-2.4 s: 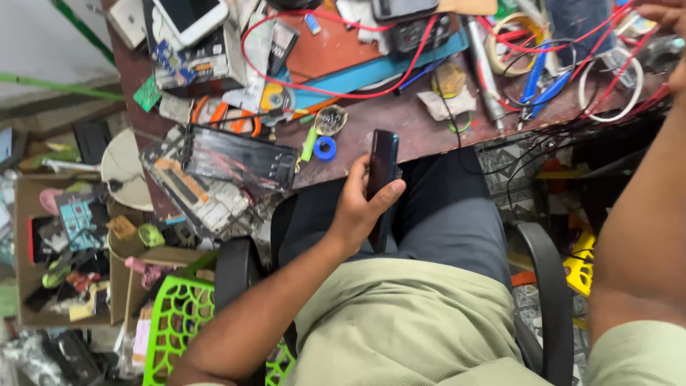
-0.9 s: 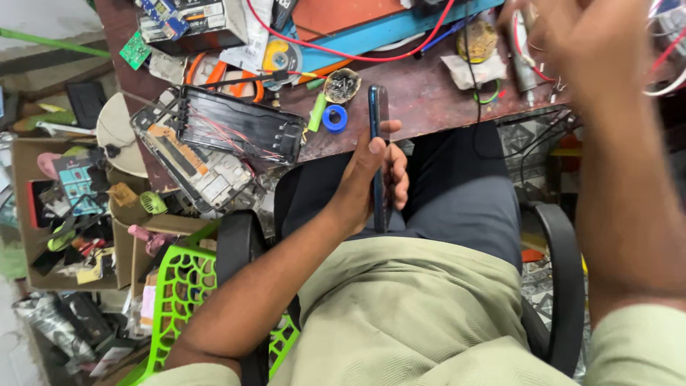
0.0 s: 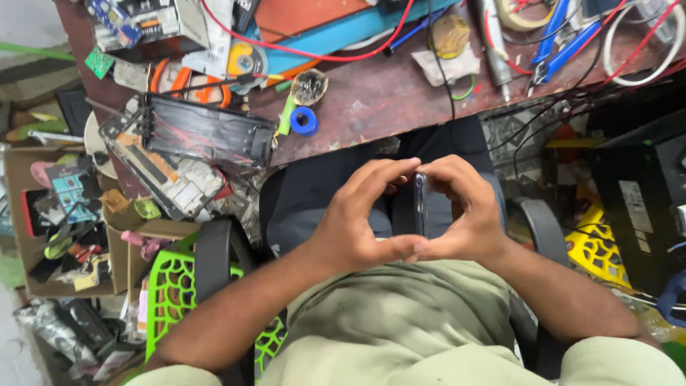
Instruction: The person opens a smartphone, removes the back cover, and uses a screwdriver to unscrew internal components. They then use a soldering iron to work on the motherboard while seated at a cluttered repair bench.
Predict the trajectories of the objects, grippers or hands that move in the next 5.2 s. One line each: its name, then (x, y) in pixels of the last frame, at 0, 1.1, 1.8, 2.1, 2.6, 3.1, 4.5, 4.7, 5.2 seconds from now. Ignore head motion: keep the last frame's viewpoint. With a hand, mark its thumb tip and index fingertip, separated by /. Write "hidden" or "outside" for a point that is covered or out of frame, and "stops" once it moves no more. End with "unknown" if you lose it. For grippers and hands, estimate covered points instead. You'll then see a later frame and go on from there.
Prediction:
smartphone body: (420, 206) (426, 256) (430, 253) (432, 254) (441, 249) (406, 222) (435, 268) (434, 273) (426, 244)
dark blue phone back cover: (417, 206) (416, 258) (418, 259) (417, 258) (437, 249) (403, 223) (428, 269) (427, 274) (415, 242)
left hand: (422, 246)/(411, 166) (430, 267)/(421, 217) (426, 260)/(420, 216) (426, 262)/(417, 218) (431, 232)/(424, 188) (407, 228)/(415, 140) (418, 297)/(456, 202) (419, 299)/(461, 205) (416, 270)/(428, 162)
right hand: (413, 250)/(423, 168) (429, 279)/(431, 224) (430, 268)/(437, 221) (431, 269)/(439, 220) (454, 295)/(461, 312) (408, 256)/(383, 306) (430, 332)/(407, 333) (428, 331)/(406, 334) (441, 294)/(409, 316)

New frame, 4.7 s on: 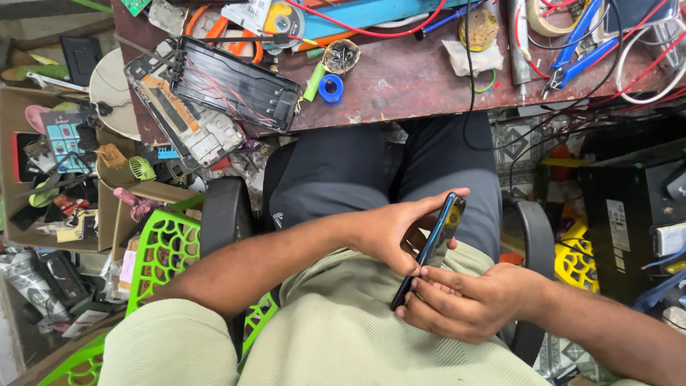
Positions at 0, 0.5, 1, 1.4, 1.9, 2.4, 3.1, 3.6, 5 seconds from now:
smartphone body: (432, 249) (430, 218) (384, 132) (358, 123) (356, 120) (372, 116) (389, 109) (392, 110) (406, 109)
dark blue phone back cover: (426, 249) (420, 216) (378, 134) (353, 128) (351, 128) (366, 124) (383, 118) (385, 119) (403, 113)
left hand: (414, 273)/(464, 191) (416, 243)/(441, 144) (404, 181)/(352, 71) (407, 163)/(321, 79) (398, 147)/(316, 95) (390, 128)/(345, 97) (398, 126)/(373, 92) (408, 125)/(379, 88) (422, 138)/(406, 84)
right hand: (421, 300)/(400, 299) (438, 266)/(407, 280) (439, 187)/(463, 129) (402, 158)/(449, 99) (366, 141)/(438, 115) (377, 138)/(438, 136) (385, 137)/(480, 126) (389, 133)/(482, 124) (409, 130)/(472, 126)

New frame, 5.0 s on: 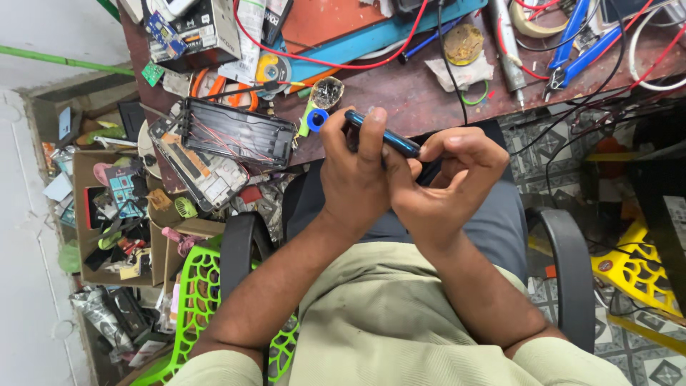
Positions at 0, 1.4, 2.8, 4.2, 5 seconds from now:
smartphone body: (386, 135) (349, 146) (383, 131) stops
dark blue phone back cover: (384, 139) (341, 149) (338, 154) (337, 155) (344, 154)
left hand: (414, 159)/(375, 114) (323, 135)/(312, 83) (307, 112)/(316, 78) (312, 114)/(320, 80) (333, 122)/(319, 83)
right hand: (394, 154)/(452, 145) (374, 171)/(366, 138) (426, 133)/(402, 114) (416, 147)/(417, 109) (413, 150)/(412, 112)

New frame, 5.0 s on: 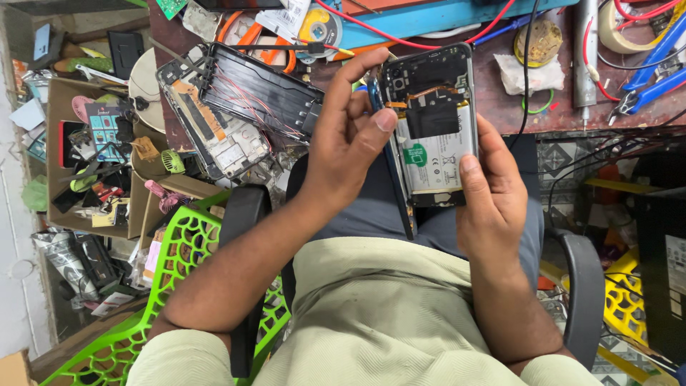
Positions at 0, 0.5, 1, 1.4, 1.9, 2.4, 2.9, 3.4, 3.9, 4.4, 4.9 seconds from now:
smartphone body: (434, 127) (414, 152) (412, 161) (420, 152) (428, 148) (435, 149) (444, 161) (492, 165) (486, 154) (484, 140) (461, 136)
dark blue phone back cover: (393, 152) (396, 163) (394, 173) (392, 173) (403, 173) (409, 179) (384, 203) (373, 208) (348, 194) (330, 174) (319, 149)
left hand: (391, 113)/(380, 62) (424, 155)/(387, 90) (425, 168)/(379, 99) (422, 177)/(384, 107) (431, 196)/(398, 120) (431, 201)/(409, 131) (393, 186)/(402, 107) (357, 211)/(391, 112) (309, 177)/(369, 91) (287, 151)/(346, 69) (270, 104)/(315, 39)
right hand: (466, 159)/(472, 116) (431, 181)/(432, 148) (428, 190)/(432, 156) (448, 185)/(454, 137) (489, 184)/(443, 152) (486, 177)/(446, 159) (462, 180)/(484, 130) (515, 163)/(503, 116) (515, 156)/(499, 108) (512, 153)/(521, 101) (481, 139)/(498, 99)

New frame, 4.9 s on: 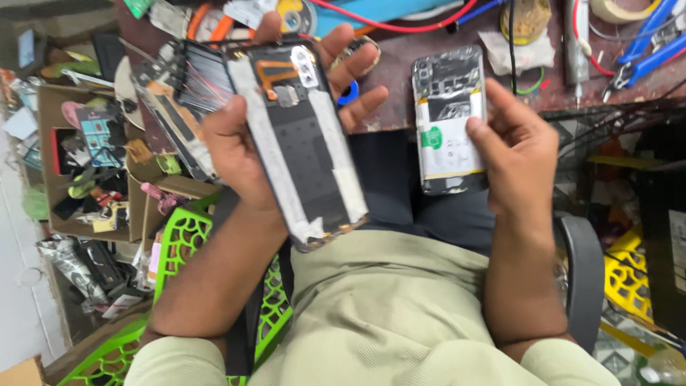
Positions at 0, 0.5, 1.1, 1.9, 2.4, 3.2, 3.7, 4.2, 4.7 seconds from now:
smartphone body: (449, 120) (430, 100) (427, 98) (458, 102) (421, 104) (424, 77) stops
dark blue phone back cover: (297, 144) (354, 146) (366, 13) outside stops
left hand: (236, 101)/(280, 28) (323, 109)/(316, 44) (342, 27)/outside outside (425, 155)/(439, 113) (417, 138)/(435, 85) (411, 125)/(431, 83) stops
right hand: (470, 122)/(485, 80) (426, 153)/(470, 71) (422, 140)/(471, 56) (441, 158)/(497, 65) (440, 153)/(448, 69) (494, 44)/outside outside outside outside

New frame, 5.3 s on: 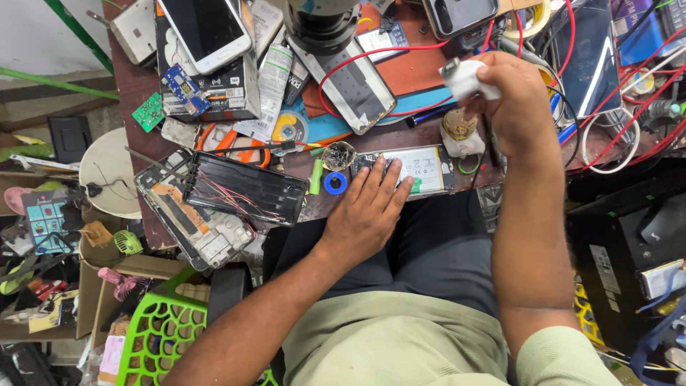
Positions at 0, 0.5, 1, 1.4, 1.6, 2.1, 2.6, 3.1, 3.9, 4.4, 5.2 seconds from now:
white tissue piece: (469, 80) (424, 206) (416, 221) (416, 220) (403, 221) (404, 227) (410, 224) (421, 215) (427, 134) (423, 95) (417, 21)
small silver metal shield: (450, 68) (422, 145) (395, 217) (394, 219) (397, 222) (397, 206) (405, 202) (423, 183) (447, 125) (466, 128) (423, 163)
left hand: (396, 212)/(408, 176) (405, 223)/(397, 195) (386, 205)/(395, 207) (388, 209)/(392, 200) (388, 211)/(390, 204) (384, 209)/(388, 191) (390, 216)/(397, 201) (383, 208)/(386, 191) (422, 126)/(417, 122) (430, 6)/(432, 5) (423, 168)/(419, 162)
right hand: (486, 68)/(470, 76) (425, 182)/(417, 186) (438, 201)/(420, 210) (430, 202)/(410, 189) (412, 227)/(410, 197) (404, 216)/(404, 203) (414, 207)/(410, 203) (431, 184)/(420, 181) (457, 129)/(444, 127) (477, 128)/(462, 129) (431, 163)/(421, 166)

